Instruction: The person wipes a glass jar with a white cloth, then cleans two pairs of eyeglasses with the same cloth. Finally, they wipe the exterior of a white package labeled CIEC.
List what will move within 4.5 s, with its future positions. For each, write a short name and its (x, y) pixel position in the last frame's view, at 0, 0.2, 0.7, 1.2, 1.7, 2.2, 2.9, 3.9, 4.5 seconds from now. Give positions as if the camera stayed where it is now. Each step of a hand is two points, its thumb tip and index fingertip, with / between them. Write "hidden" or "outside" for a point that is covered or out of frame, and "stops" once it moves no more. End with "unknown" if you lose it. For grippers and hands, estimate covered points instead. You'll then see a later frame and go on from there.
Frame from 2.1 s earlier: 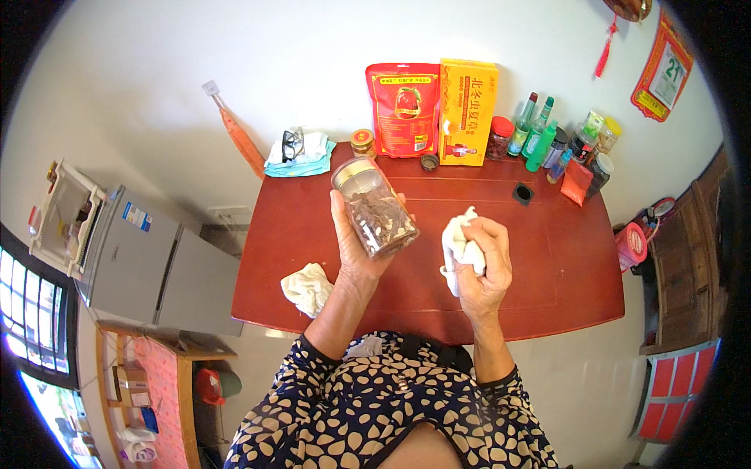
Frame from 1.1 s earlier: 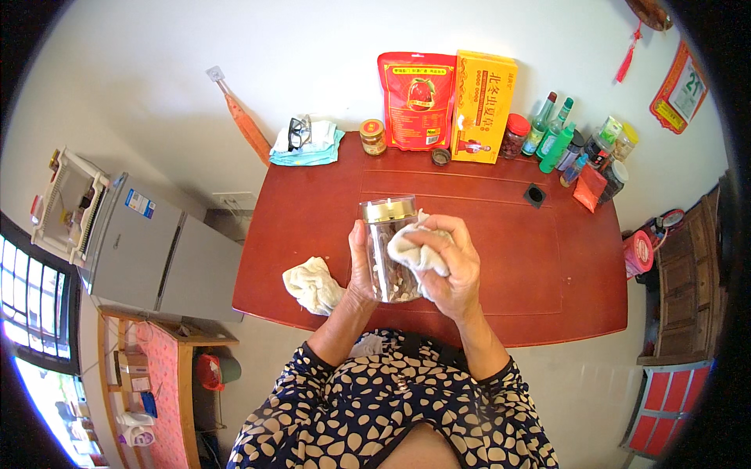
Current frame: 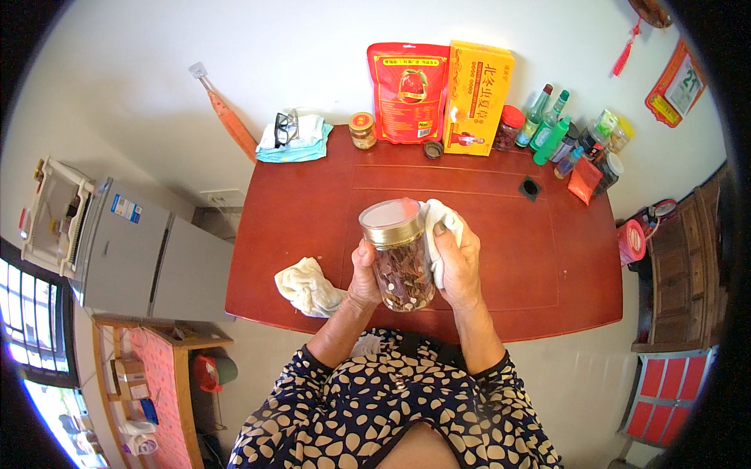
clear glass jar with gold lid and dried herbs: (399, 256) (399, 252) (391, 238) (402, 220) (405, 212) (416, 188) (436, 200) (331, 138) (335, 134)
small white wiping cloth: (441, 232) (436, 232) (436, 274) (434, 253) (442, 251) (458, 219) (449, 259) (427, 255) (423, 249)
left hand: (366, 247)/(398, 214) (364, 244)/(397, 209) (347, 219)/(394, 207) (400, 226)/(362, 197) (419, 233)/(386, 201) (415, 202)/(397, 179) (443, 214)/(414, 191) (350, 149)/(318, 139) (351, 156)/(318, 141)
right hand: (438, 224)/(425, 208) (437, 223)/(415, 218) (441, 253)/(423, 249) (445, 240)/(426, 233) (440, 239)/(431, 239) (455, 217)/(456, 208) (450, 240)/(440, 235) (428, 254)/(429, 242) (421, 256)/(425, 236)

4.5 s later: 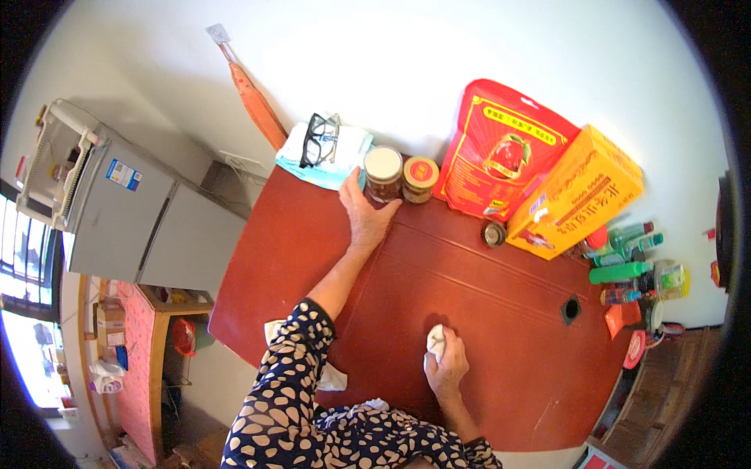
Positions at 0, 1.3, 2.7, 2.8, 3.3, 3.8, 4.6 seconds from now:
small white wiping cloth: (435, 344) (440, 298) (481, 359) (468, 373) (445, 415) (426, 457) (461, 466)
black-framed eyeglasses: (315, 141) (305, 136) (418, 401) (421, 405) (436, 416) (453, 434) (451, 429)
left hand: (394, 202)/(358, 172) (307, 151)/(307, 158) (380, 398)/(410, 351) (384, 402)/(415, 356) (412, 393)/(428, 394) (428, 403)/(434, 413) (426, 395)/(433, 410)
right hand: (430, 349)/(443, 330) (436, 307)/(447, 287) (476, 367)/(494, 357) (467, 380)/(480, 373) (435, 413)/(444, 420) (424, 448)/(423, 459) (481, 467)/(473, 445)

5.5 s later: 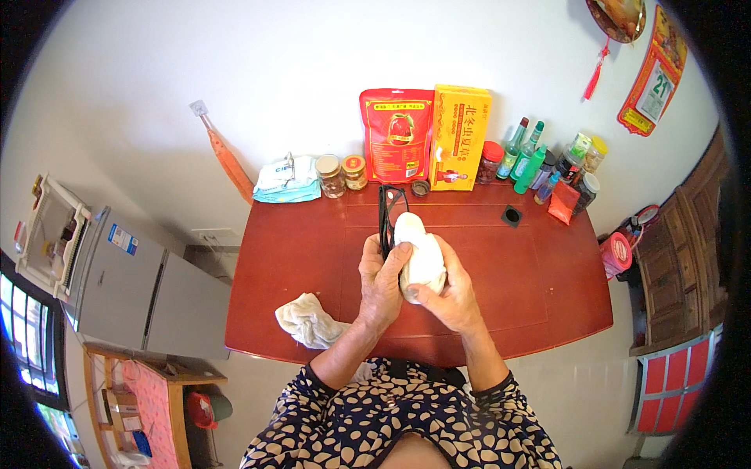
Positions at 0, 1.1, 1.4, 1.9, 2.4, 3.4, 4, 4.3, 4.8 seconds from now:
small white wiping cloth: (419, 256) (422, 238) (419, 234) (424, 288) (448, 235) (440, 253) (439, 247) (420, 255) (413, 230)
black-framed eyeglasses: (391, 222) (409, 247) (406, 248) (407, 231) (422, 255) (412, 245) (405, 248) (394, 236) (406, 261)
left hand: (405, 244)/(399, 237) (397, 242)/(414, 239) (395, 240)/(412, 236) (397, 240)/(409, 232) (420, 267)/(415, 262) (409, 264)/(404, 254) (405, 260)/(370, 220) (395, 244)/(396, 227) (397, 242)/(409, 233)
right hand: (410, 291)/(426, 236) (425, 263)/(416, 234) (422, 260)/(412, 231) (430, 308)/(422, 280) (452, 258)/(445, 227) (436, 275)/(434, 252) (441, 252)/(446, 234) (419, 256)/(427, 245) (413, 252)/(414, 212)

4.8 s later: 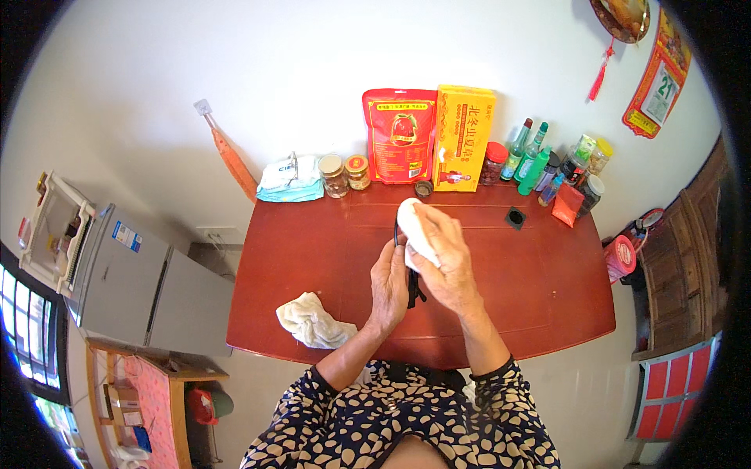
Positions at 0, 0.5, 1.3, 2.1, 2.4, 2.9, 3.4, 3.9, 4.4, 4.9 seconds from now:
small white wiping cloth: (414, 231) (396, 286) (412, 277) (412, 272) (409, 287) (422, 254) (402, 247) (396, 282) stops
black-framed eyeglasses: (407, 263) (386, 243) (391, 254) (377, 246) (383, 253) (379, 261) (313, 230) (328, 161) stops
left hand: (398, 243)/(411, 234) (375, 240)/(392, 229) (382, 243)/(399, 232) (378, 242)/(380, 235) (387, 245)/(392, 241) (376, 279)/(374, 257) (314, 244)/(317, 244) (332, 171)/(322, 175) (338, 171)/(326, 173) (309, 169)/(293, 170)
right hand: (414, 253)/(415, 214) (403, 309)/(388, 279) (419, 301)/(406, 279) (407, 290)/(405, 268) (403, 295)/(404, 274) (412, 263)/(409, 247) (400, 242)/(401, 236) (389, 286)/(395, 278) stops

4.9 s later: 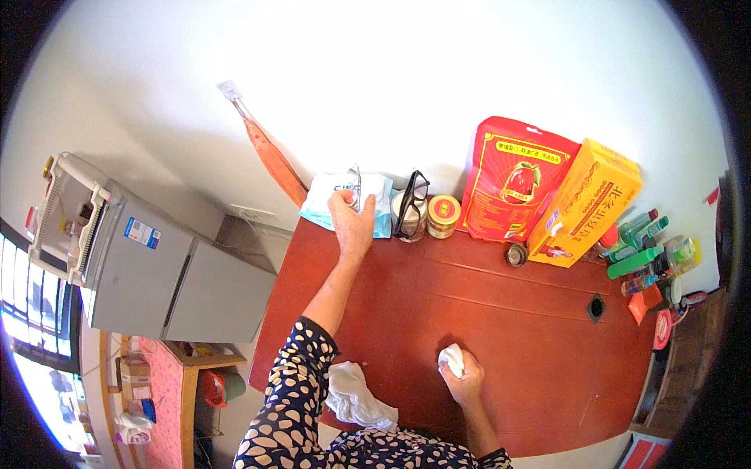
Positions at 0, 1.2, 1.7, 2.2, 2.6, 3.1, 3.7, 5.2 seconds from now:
small white wiping cloth: (451, 360) (452, 358) (460, 354) (471, 406) (536, 376) (504, 410) (468, 445) (501, 425)
thin metal-framed eyeglasses: (356, 188) (352, 218) (387, 303) (460, 362) (485, 394) (470, 407) (482, 381) (487, 386)
left hand: (375, 199)/(351, 194) (363, 234)/(357, 241) (403, 332)/(394, 309) (464, 402)/(469, 369) (481, 429)/(492, 393) (459, 392)/(493, 386) (464, 391)/(493, 385) (470, 392)/(491, 389)
right hand: (441, 364)/(451, 355) (443, 360)/(453, 351) (453, 355)/(460, 345) (455, 410)/(456, 406) (525, 381)/(539, 365) (485, 422)/(496, 418) (467, 453)/(466, 447) (496, 429)/(498, 430)

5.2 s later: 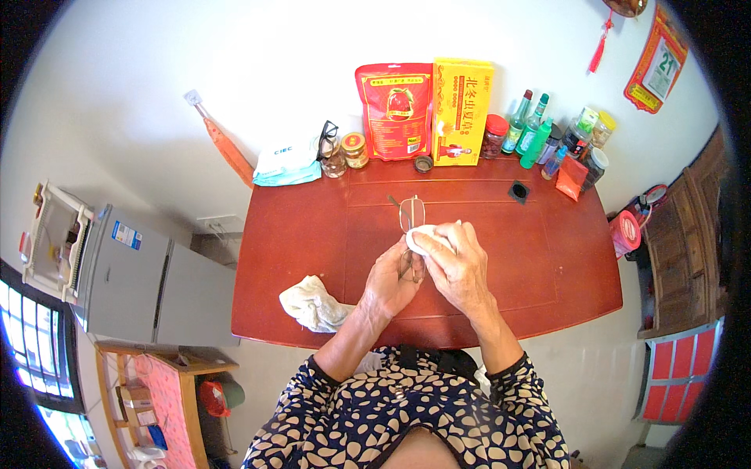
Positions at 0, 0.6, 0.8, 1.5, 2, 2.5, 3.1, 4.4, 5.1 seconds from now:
small white wiping cloth: (424, 239) (427, 209) (415, 229) (414, 249) (413, 253) (424, 238) (430, 238) (426, 282) (423, 244)
thin metal-framed eyeglasses: (411, 232) (414, 245) (410, 239) (402, 227) (419, 232) (416, 231) (413, 248) (386, 241) (405, 250)
left hand: (397, 238)/(416, 234) (407, 249)/(421, 253) (405, 239)/(421, 238) (396, 230)/(412, 223) (402, 242)/(402, 228) (406, 244)/(404, 235) (410, 252)/(408, 247) (389, 235)/(398, 233) (418, 259)/(421, 237)
right hand: (426, 251)/(419, 238) (432, 227)/(428, 200) (416, 247)/(412, 223) (417, 264)/(408, 244) (416, 271)/(407, 250) (421, 263)/(415, 244) (431, 254)/(423, 233) (418, 274)/(415, 261) (429, 261)/(409, 246)

